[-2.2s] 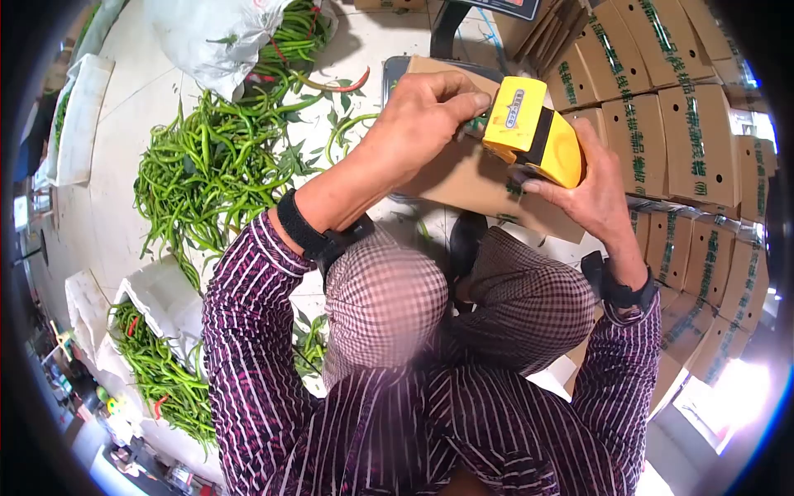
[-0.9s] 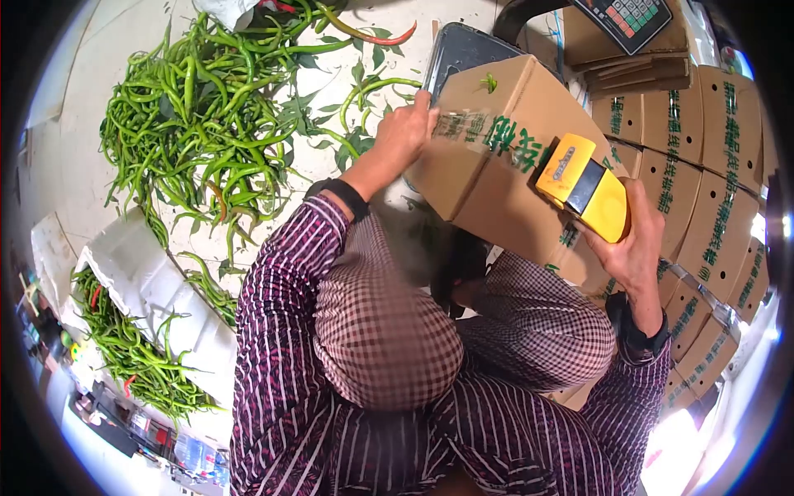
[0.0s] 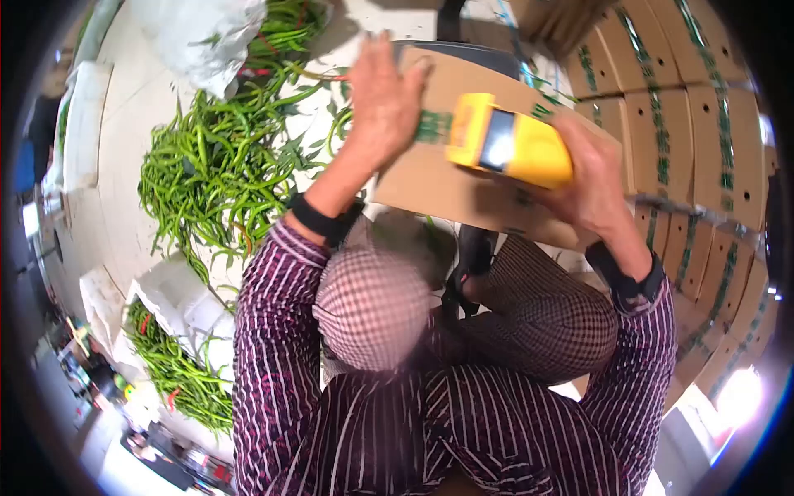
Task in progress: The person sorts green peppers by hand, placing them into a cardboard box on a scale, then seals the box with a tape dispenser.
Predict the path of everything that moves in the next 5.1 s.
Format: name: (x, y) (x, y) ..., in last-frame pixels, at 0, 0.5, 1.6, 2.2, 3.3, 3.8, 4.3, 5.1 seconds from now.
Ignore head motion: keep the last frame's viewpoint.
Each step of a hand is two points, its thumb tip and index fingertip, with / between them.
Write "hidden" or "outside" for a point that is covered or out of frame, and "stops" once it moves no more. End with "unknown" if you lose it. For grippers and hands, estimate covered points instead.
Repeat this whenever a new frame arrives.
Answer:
yellow tape dispenser: (509, 143) (628, 210) (542, 235) (517, 227) hidden hidden hidden (535, 295)
filled cardboard box with green-printed tape: (478, 155) (512, 159) (455, 162) (467, 167) (480, 156) (518, 112) (611, 212) (609, 197)
left hand: (418, 63)/(378, 34) (431, 63)/(376, 32) (405, 44)/(366, 30) (394, 43)/(391, 57) (374, 6)/(384, 13) (570, 101)/(556, 25) (595, 154)/(564, 112) (598, 130)/(565, 83)
right hand: (528, 176)/(544, 130) (638, 234)/(653, 210) (558, 251)/(570, 238) (528, 238)/(530, 234) (593, 187)/(565, 173) (586, 184)/(556, 168) (665, 236)/(644, 204) (674, 195)/(659, 173)

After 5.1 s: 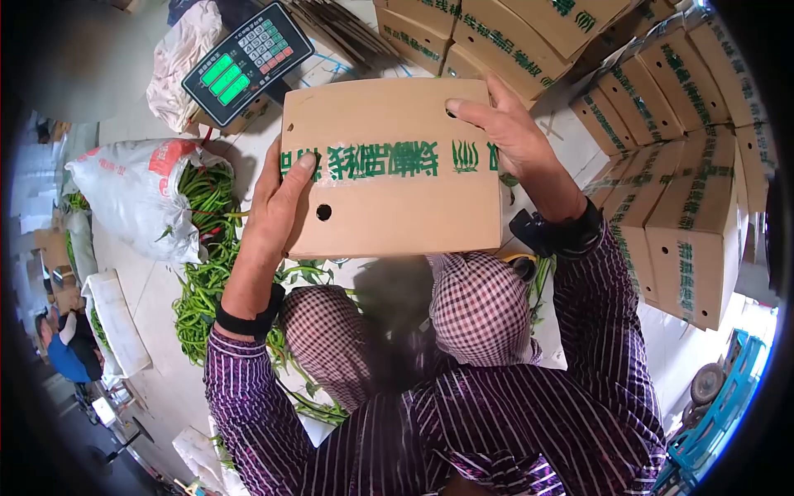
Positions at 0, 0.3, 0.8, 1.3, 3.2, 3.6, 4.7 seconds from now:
filled cardboard box with green-printed tape: (391, 167) (392, 163) (399, 174) (551, 204) (577, 127) stops
plain folding cardboard box: hidden hidden hidden hidden hidden (343, 10) (410, 67)
left hand: (302, 153)/(298, 131) (308, 148)/(282, 119) (356, 140)/(330, 107) (558, 180)/(546, 99) (521, 181)/(520, 162) (406, 176)/(406, 166) (371, 196)/(375, 182)
right hand: (460, 93)/(455, 87) (466, 108)/(461, 82) (456, 229)/(456, 192) (557, 276)/(558, 246) (567, 193)/(554, 191) (408, 47)/(413, 38) (389, 42)/(400, 41)

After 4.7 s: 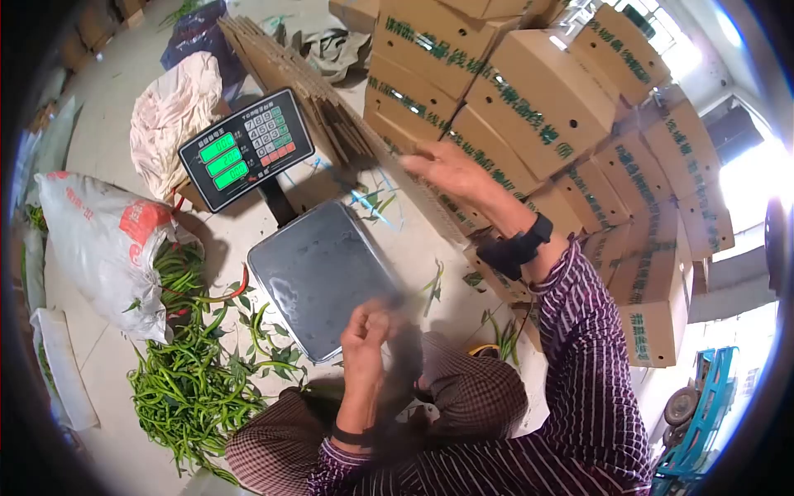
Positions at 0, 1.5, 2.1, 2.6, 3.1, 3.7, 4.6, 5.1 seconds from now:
plain folding cardboard box: (428, 198) (337, 423) (358, 380) (342, 358) (342, 372) (338, 350) (369, 331) (356, 325)
left hand: (387, 315)/(386, 301) (190, 374)/(161, 318) (287, 426)/(250, 374) (264, 398)/(247, 355) (224, 377)/(181, 329) (202, 307)/(204, 274) (251, 301)/(233, 281) (247, 295)/(234, 280)
right hand: (410, 169)/(415, 166) (406, 449)/(381, 398) (498, 271)/(508, 243) (337, 373)/(297, 366) (319, 349)/(298, 337) (408, 357)/(386, 316) (442, 270)/(442, 239) (462, 289)/(464, 287)

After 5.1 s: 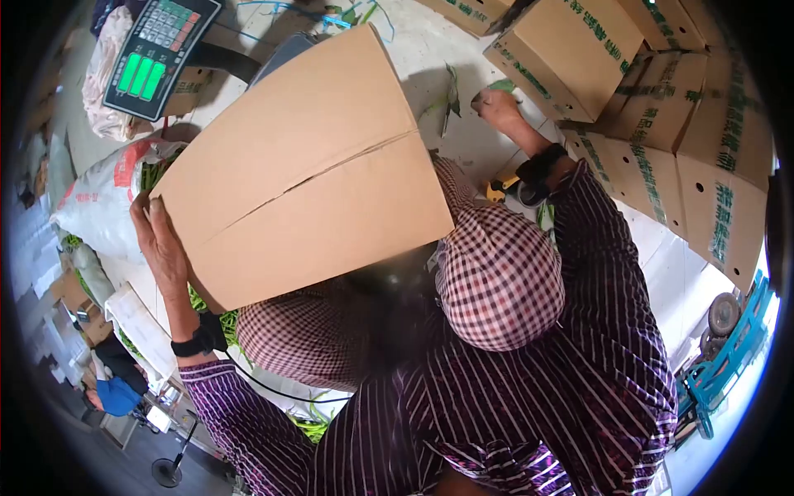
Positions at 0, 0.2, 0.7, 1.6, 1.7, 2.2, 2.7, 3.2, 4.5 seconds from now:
yellow tape dispenser: (506, 190) (506, 190) (502, 184) (86, 327) (138, 289) (147, 304) (146, 315) (146, 311) (152, 283)
plain folding cardboard box: (310, 174) (311, 178) (305, 175) (249, 200) (240, 212) (206, 275) (206, 275) (206, 275) (200, 269)
left hand: (152, 201)/(152, 189) (152, 200)/(151, 189) (148, 203)/(148, 190) (149, 211)/(141, 205) (148, 214)/(137, 207) (138, 291)/(163, 274) (143, 282)/(160, 270) (151, 278)/(159, 274) (136, 237)/(147, 209)
right hand: (474, 102)/(479, 98) (498, 132)/(498, 127) (524, 185)/(522, 171) (169, 313)/(101, 218) (212, 274)/(148, 209) (221, 278)/(148, 227) (215, 299)/(149, 243) (210, 301)/(153, 238) (219, 263)/(163, 217)

